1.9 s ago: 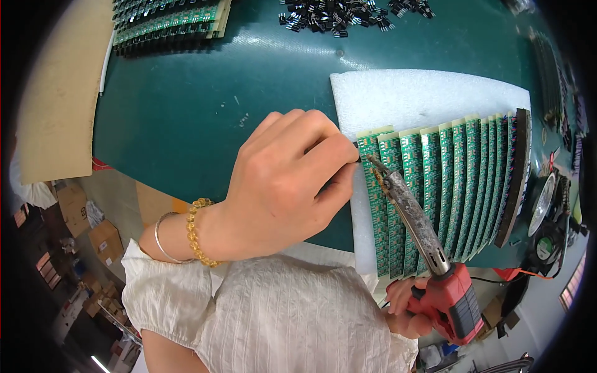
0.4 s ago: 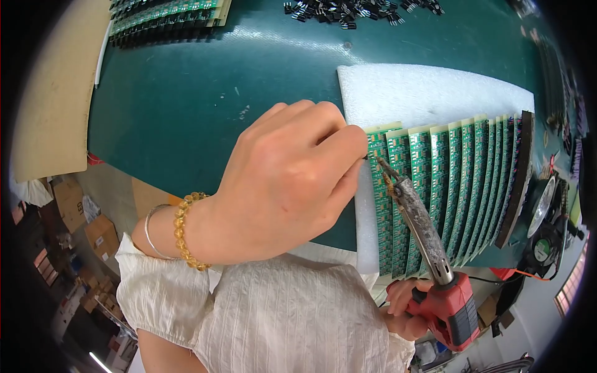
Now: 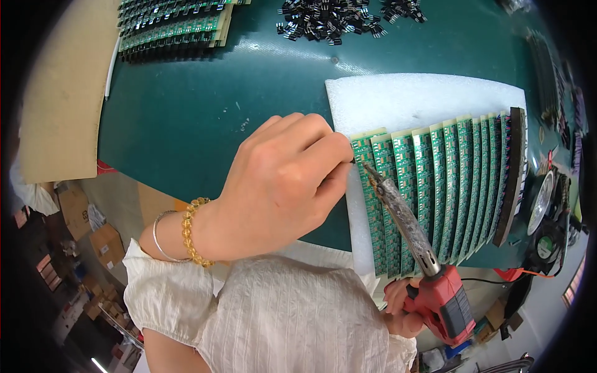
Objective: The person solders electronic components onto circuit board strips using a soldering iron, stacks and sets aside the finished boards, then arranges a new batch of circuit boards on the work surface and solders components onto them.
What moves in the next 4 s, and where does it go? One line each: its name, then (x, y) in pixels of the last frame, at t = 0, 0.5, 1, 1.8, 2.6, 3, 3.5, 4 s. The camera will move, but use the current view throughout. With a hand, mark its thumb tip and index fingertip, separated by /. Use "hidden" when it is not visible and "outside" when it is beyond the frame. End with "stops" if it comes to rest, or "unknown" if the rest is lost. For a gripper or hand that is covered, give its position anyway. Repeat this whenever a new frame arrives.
red soldering gun: (431, 270) (439, 271) (461, 263) (467, 264) (470, 260) (470, 262) (452, 274) (433, 270)
small black transistor: hidden hidden hidden hidden (329, 98) (328, 100) (352, 168) (360, 171)
left hand: (328, 164)/(337, 157) (329, 159)/(336, 154) (272, 47)/(274, 40) (289, 56)/(295, 51) (318, 103)/(316, 91) (318, 107)/(315, 96) (330, 170)/(337, 164) (337, 171)/(346, 167)
right hand: (416, 333)/(416, 275) (417, 334)/(422, 272) (432, 326)/(436, 266) (438, 322)/(444, 268) (442, 329)/(442, 282) (443, 323)/(443, 267) (415, 330)/(426, 274) (400, 322)/(400, 299)

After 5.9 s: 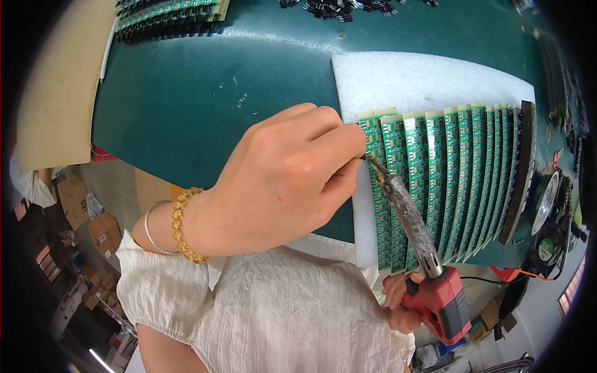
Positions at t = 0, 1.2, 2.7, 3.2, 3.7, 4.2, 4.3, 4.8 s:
red soldering gun: (433, 271) (444, 261) (457, 270) (442, 278) (428, 270) (436, 280) (432, 278) (429, 278)
small black transistor: hidden hidden (349, 96) (356, 166) (364, 170) stops
right hand: (413, 332)/(417, 268) (421, 330)/(424, 268) (418, 324)/(431, 277) (416, 341)/(420, 276) (392, 306)/(395, 302) (388, 300)/(389, 296) (401, 310)/(401, 303) (393, 313)/(393, 292)

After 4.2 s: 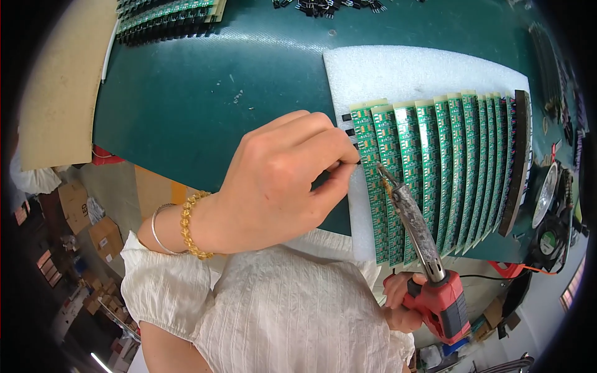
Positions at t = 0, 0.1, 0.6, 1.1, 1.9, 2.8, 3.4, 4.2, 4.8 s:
red soldering gun: (437, 276) (433, 273) (430, 273) (437, 271) (452, 263) (457, 256) (460, 260) (462, 256) (461, 255)
small black transistor: (358, 162) (359, 162) (359, 162) (357, 160) (346, 158) stops
small black transistor: hidden hidden hidden hidden hidden hidden (308, 28) (347, 63) (329, 65)
left hand: (334, 161)/(347, 156) (334, 160)/(347, 156) (335, 159)/(348, 155) (335, 159)/(348, 154) (277, 14)/(278, 8) (279, 24)/(277, 18) (290, 32)/(290, 26) (335, 69)/(334, 59) (319, 72)/(314, 65)
right hand: (389, 296)/(389, 293) (402, 306)/(402, 299) (394, 310)/(394, 289) (402, 323)/(402, 271) (433, 321)/(430, 262) (434, 317)/(430, 261) (436, 320)/(430, 261) (435, 321)/(435, 254) (433, 320)/(435, 257)

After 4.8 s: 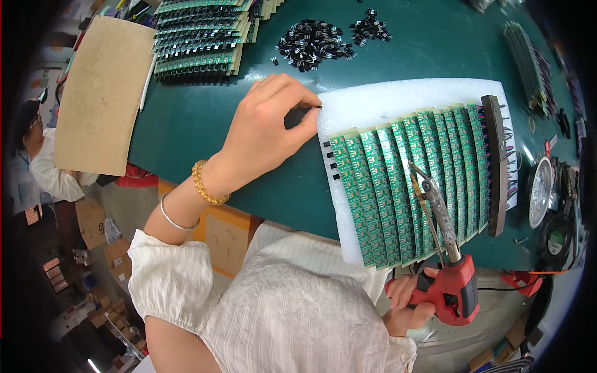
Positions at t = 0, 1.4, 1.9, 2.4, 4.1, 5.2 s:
red soldering gun: (453, 257) (455, 255) (458, 255) (459, 258) (430, 284) (432, 286)
small black transistor: (320, 106) (319, 109) (321, 114) (324, 120) hidden hidden
left hand: (313, 112)/(309, 108) (309, 111)/(309, 106) (307, 113)/(313, 107) (318, 126)/(315, 118) unknown
right hand: (430, 321)/(430, 263) (432, 314)/(427, 261) (434, 313)/(430, 261) (435, 316)/(431, 263) (404, 333)/(405, 292) (390, 320)/(390, 311)

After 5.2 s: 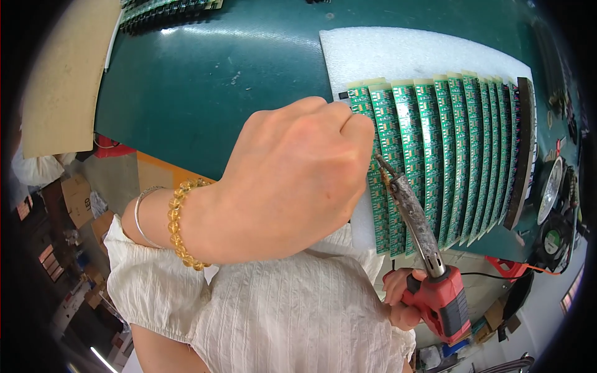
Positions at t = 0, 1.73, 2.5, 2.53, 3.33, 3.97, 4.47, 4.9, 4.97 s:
red soldering gun: (436, 271) (454, 259) (453, 272) (450, 271) (426, 270) (431, 276) (434, 279) stops
small black transistor: hidden (339, 51) (357, 180) (354, 175) (361, 165) (362, 167) hidden hidden hidden
left hand: (336, 155)/(342, 153) (326, 57)/(327, 50) (337, 163)/(348, 158) stops
right hand: (390, 305)/(389, 294) (426, 320)/(429, 260) (423, 329)/(430, 271) (423, 329)/(430, 269) (385, 300)/(385, 297) (389, 307)/(392, 302) (402, 333)/(405, 275) (403, 321)/(403, 278) (408, 334)/(416, 272)

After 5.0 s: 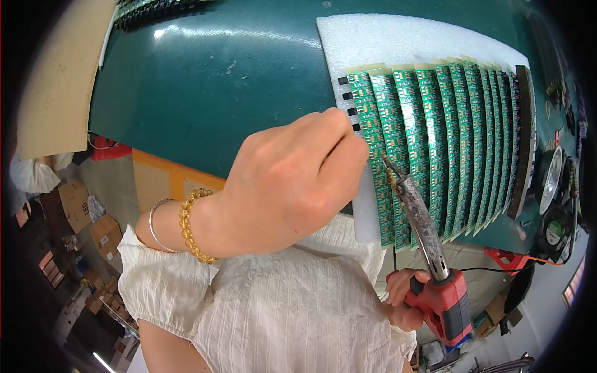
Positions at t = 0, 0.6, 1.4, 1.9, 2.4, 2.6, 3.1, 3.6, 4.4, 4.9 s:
red soldering gun: (440, 274) (454, 265) (461, 255) (462, 257) (463, 258) (459, 261) (443, 274) (427, 270) (432, 276) (440, 279)
small black transistor: hidden hidden hidden hidden (317, 38) (326, 64) (359, 168) (360, 170) hidden hidden
left hand: (335, 158)/(346, 152) (333, 156)/(344, 151) outside (318, 37)/(321, 32) (306, 45)/(306, 32) (306, 70)/(309, 58) (336, 169)/(348, 162) (333, 173)/(350, 166) stops
right hand: (413, 331)/(418, 267) (420, 322)/(424, 263) (433, 323)/(437, 262) unknown

